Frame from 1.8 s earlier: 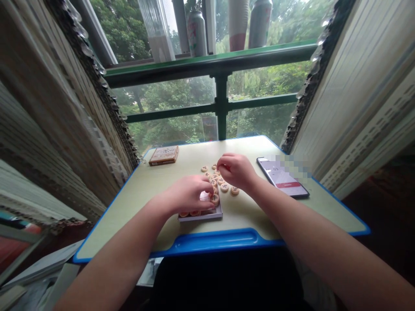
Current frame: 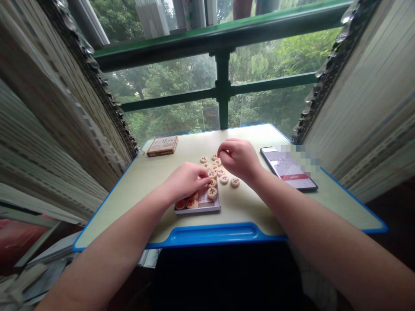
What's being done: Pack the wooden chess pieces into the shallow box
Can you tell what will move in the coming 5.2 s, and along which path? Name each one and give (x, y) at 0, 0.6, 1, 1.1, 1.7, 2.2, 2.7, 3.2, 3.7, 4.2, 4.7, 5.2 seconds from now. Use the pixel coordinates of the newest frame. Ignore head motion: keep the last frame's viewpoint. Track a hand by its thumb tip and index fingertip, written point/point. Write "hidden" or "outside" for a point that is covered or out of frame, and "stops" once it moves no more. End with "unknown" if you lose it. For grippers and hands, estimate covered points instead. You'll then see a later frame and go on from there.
left hand: (212, 179)/(207, 184) (208, 194)/(207, 190) (213, 194)/(206, 190) (213, 194)/(207, 189) (206, 180)/(211, 182) (188, 159)/(198, 158) (198, 160)/(205, 157) (194, 166)/(205, 163) (197, 165)/(204, 163) (201, 167)/(205, 167) (202, 166)/(204, 168) (198, 168)/(201, 166)
right hand: (224, 151)/(218, 158) (225, 150)/(220, 157) (225, 150)/(219, 157) (225, 151)/(219, 157) (227, 149)/(222, 156) (226, 151)/(218, 149) (219, 161)/(212, 163) (219, 161)/(214, 162) (219, 161)/(214, 164) (219, 159)/(207, 161) (219, 162)/(205, 164) (220, 159)/(213, 160)

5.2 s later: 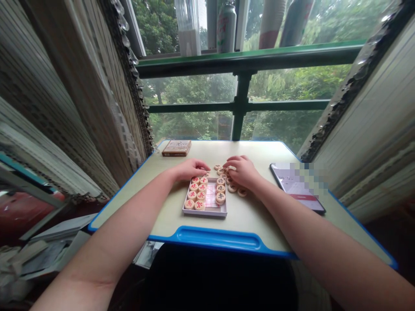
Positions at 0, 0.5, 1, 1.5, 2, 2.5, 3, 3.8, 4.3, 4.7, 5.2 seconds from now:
round wooden chess piece, black character: hidden hidden hidden hidden hidden (238, 179) (239, 178) (214, 193) (211, 204) stops
right hand: (230, 168)/(222, 168) (226, 173)/(220, 175) (224, 172)/(223, 172) (232, 167)/(227, 167) (235, 179)/(232, 177) (248, 174)/(241, 174) (238, 170)/(231, 170) (215, 195)/(214, 195) (216, 206)/(210, 212) (210, 205)/(208, 208) (212, 204)/(209, 209)

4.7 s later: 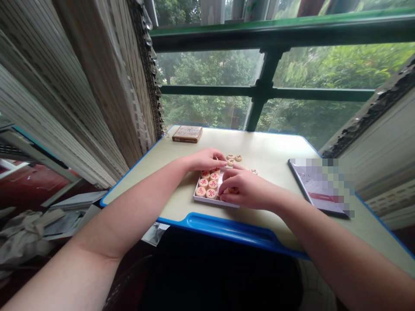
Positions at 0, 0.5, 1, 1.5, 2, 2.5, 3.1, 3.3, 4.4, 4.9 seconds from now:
round wooden chess piece, black character: (225, 193) (226, 193) (227, 194) hidden hidden hidden (233, 199) stops
left hand: (228, 164)/(227, 165) (228, 165)/(227, 166) (228, 167)/(227, 166) (226, 167)/(227, 167) (228, 166)/(227, 166) (227, 165)/(227, 165) (227, 157)/(224, 162) (228, 153)/(225, 158) (232, 153)/(230, 165) (232, 155)/(230, 162)
right hand: (224, 195)/(221, 198) (226, 194)/(222, 200) (223, 191)/(230, 201) (215, 191)/(212, 193) (213, 195)/(211, 195) (214, 193)/(210, 195) (242, 163)/(234, 163) (247, 163)/(240, 159) (237, 157)/(231, 155) (248, 157)/(244, 156)

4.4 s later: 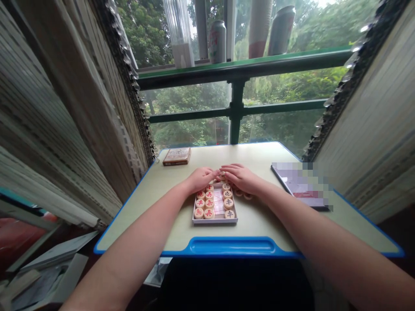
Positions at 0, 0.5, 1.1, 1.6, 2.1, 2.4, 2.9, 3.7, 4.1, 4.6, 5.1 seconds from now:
round wooden chess piece, black character: hidden (234, 171) (238, 170) (245, 158) (236, 159) (224, 170) (228, 195) (230, 212) stops
left hand: (220, 170)/(221, 181) (220, 172)/(220, 178) (217, 172)/(216, 177) (218, 174)/(216, 177) (222, 171)/(220, 162) (226, 177)/(225, 166) (231, 200)/(230, 194) (233, 218)/(235, 212) (225, 213)/(227, 212) (231, 215)/(228, 215) (225, 211)/(225, 214)
right hand: (225, 172)/(220, 171) (235, 170)/(231, 169) (238, 169)/(235, 166) (242, 156)/(243, 154) (235, 159)/(236, 155) (225, 168)/(227, 166) (236, 152)/(234, 167) (239, 152)/(238, 166) (239, 152)/(239, 167) (237, 154)/(237, 169) (232, 167)/(233, 175)

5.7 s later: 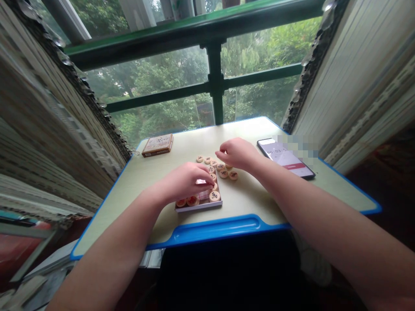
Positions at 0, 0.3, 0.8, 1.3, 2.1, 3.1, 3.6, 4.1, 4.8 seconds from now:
round wooden chess piece, black character: (233, 175) (233, 175) (233, 175) (230, 175) (204, 161) (200, 178) stops
left hand: (213, 187)/(215, 188) (212, 186)/(216, 188) (202, 184)/(207, 186) (202, 185)/(205, 189) (202, 158)/(201, 162) (194, 167)/(199, 165) (190, 164)/(194, 165) stops
right hand: (218, 152)/(223, 158) (219, 151)/(223, 158) (225, 166)/(231, 169) (230, 178)/(235, 174) (204, 165)/(201, 159) (205, 166)/(203, 167) (199, 177)/(199, 176) (201, 177)/(200, 179) (199, 172)/(201, 178)

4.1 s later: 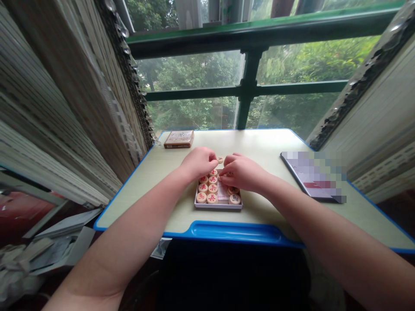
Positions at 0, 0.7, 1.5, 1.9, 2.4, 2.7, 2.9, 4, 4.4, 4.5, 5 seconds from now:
round wooden chess piece, black character: (221, 178) (221, 176) (225, 161) (224, 160) (225, 158) (225, 160) (226, 159) (221, 178) stops
left hand: (214, 161)/(215, 164) (213, 160)/(213, 163) (224, 160)/(220, 163) (223, 162)/(221, 165) (228, 158)/(223, 163) (228, 157)/(222, 164) (228, 160)/(223, 164) (214, 153)/(216, 157) (214, 154)/(215, 159) (214, 156)/(214, 161) (212, 158)/(211, 162)
right hand: (222, 178)/(220, 180) (221, 173)/(221, 179) (225, 156)/(223, 162) (224, 154)/(224, 159) (224, 163)/(224, 156) (226, 165)/(223, 160) (227, 164)/(221, 156) (222, 178)/(219, 173) (222, 177)/(220, 180) (221, 177)/(222, 182) (220, 178)/(218, 177)

